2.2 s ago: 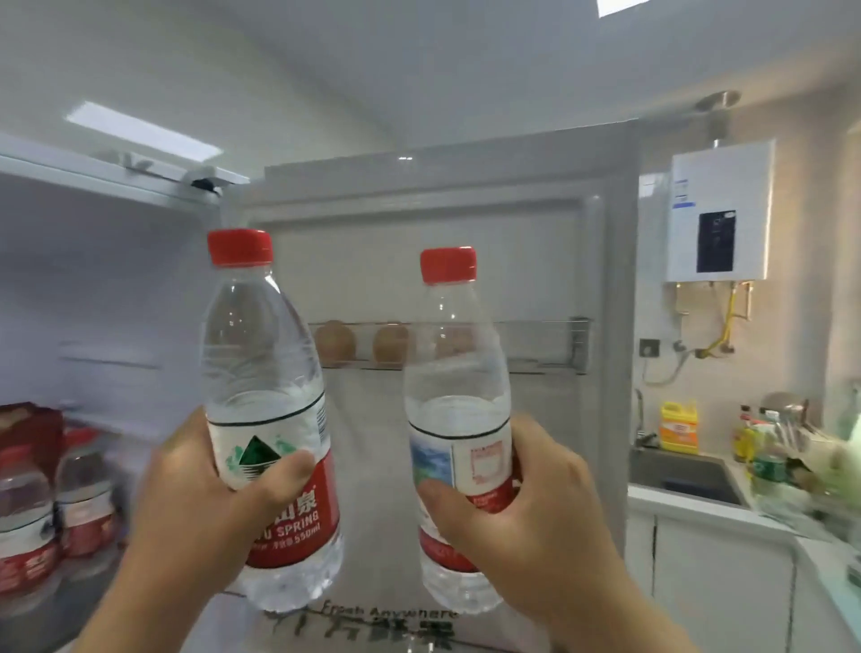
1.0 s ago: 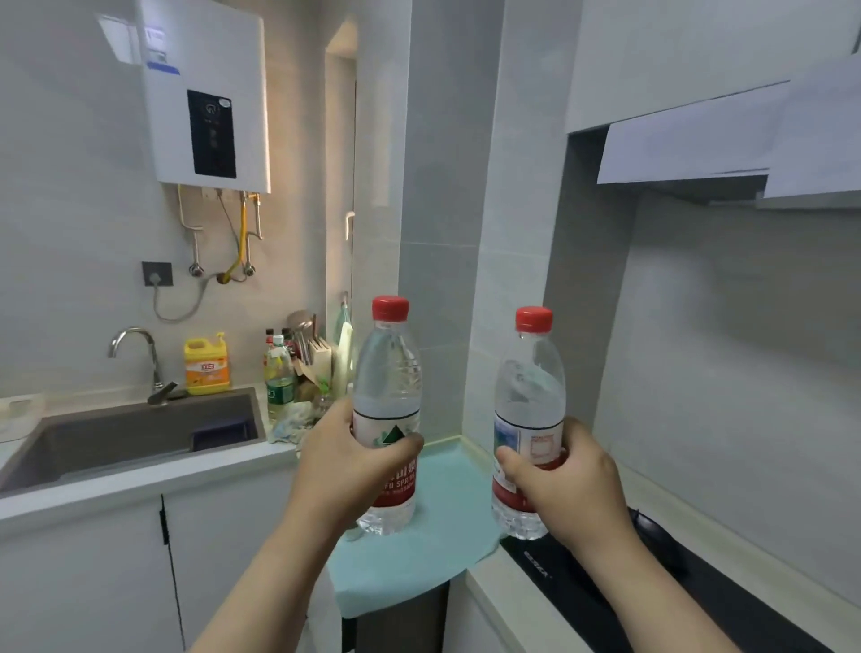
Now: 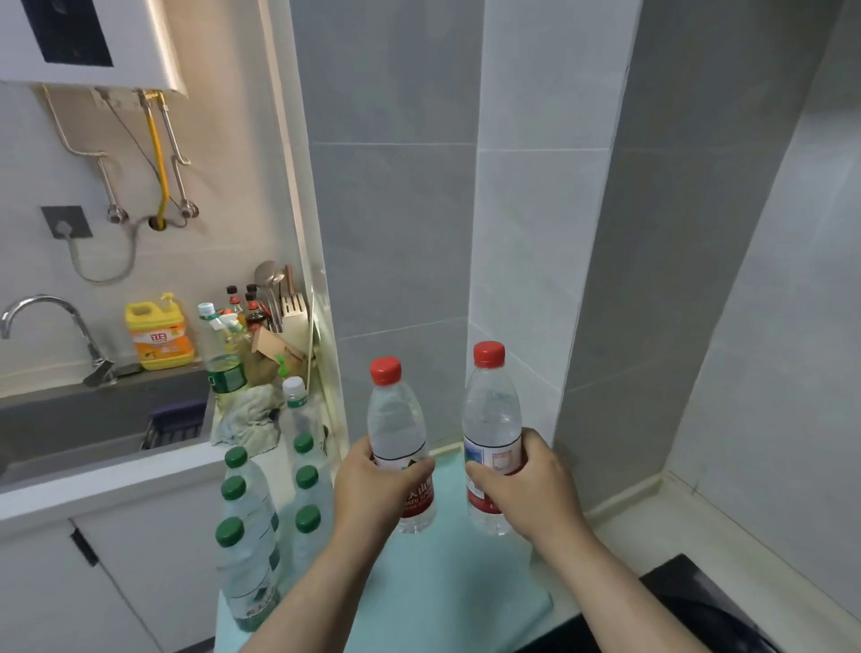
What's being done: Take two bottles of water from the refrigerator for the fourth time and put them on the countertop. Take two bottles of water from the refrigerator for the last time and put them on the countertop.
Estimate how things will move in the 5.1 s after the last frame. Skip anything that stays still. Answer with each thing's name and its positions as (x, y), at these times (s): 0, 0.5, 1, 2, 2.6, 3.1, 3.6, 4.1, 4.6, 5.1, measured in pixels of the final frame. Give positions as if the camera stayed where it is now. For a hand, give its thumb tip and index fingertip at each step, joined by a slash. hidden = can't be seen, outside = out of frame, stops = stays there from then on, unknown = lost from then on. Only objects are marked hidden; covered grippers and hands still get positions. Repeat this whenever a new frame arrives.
red-capped water bottle: (400, 447) (403, 462) (368, 466) stops
red-capped water bottle: (491, 439) (456, 447) (414, 452) (409, 480) stops
left hand: (433, 466)/(407, 441) (426, 474)/(412, 469) (390, 474)/(376, 469) (325, 402)/(292, 358) unknown
right hand: (470, 468)/(493, 451) (444, 474)/(461, 458) (408, 483)/(420, 467) (396, 385)/(400, 357) unknown

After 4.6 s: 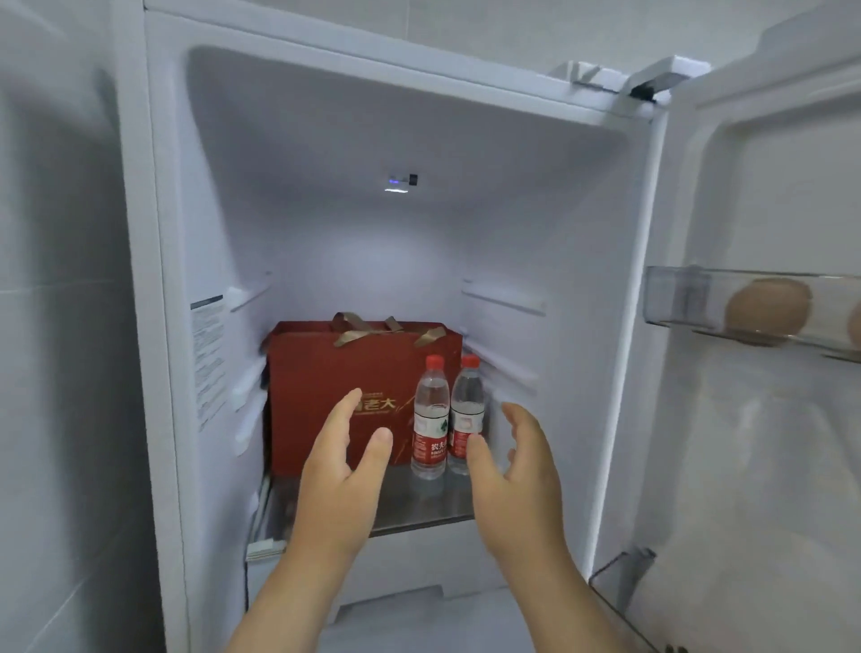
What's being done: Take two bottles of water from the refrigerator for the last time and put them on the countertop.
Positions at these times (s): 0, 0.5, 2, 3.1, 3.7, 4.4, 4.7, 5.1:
red-capped water bottle: (430, 417) (431, 411) (407, 392) hidden hidden hidden hidden hidden
red-capped water bottle: (467, 413) (466, 413) (486, 423) hidden hidden hidden hidden hidden
left hand: (387, 426)/(362, 382) (443, 423)/(419, 413) (429, 429)/(410, 400) unknown
right hand: (469, 427)/(484, 413) (462, 401)/(474, 400) (442, 418)/(466, 406) unknown

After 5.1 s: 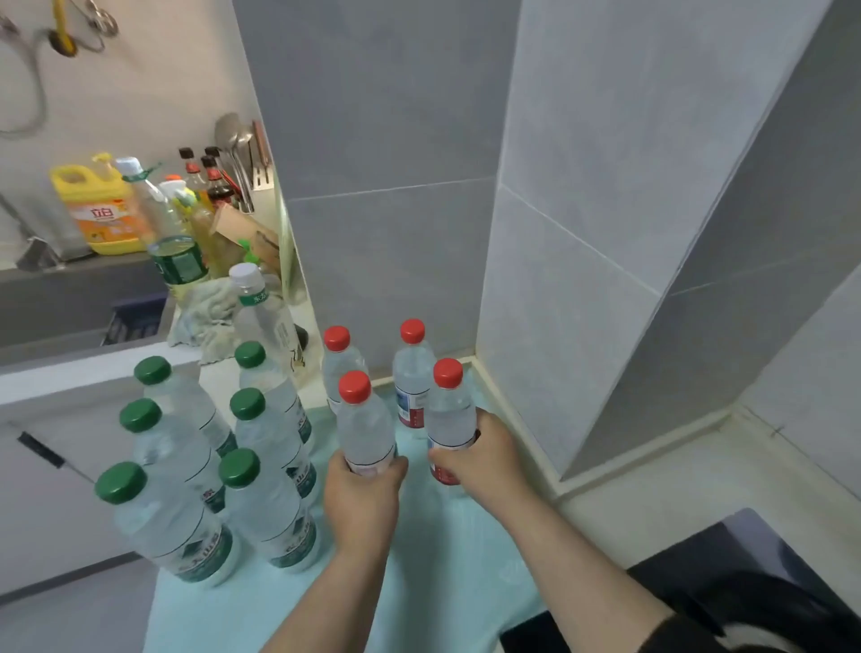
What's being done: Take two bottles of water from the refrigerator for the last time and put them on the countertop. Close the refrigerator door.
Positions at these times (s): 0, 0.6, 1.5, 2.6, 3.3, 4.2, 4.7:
left hand: (403, 461)/(377, 455) (404, 451)/(371, 433) unknown
right hand: (440, 459)/(452, 450) (431, 453)/(445, 428) unknown

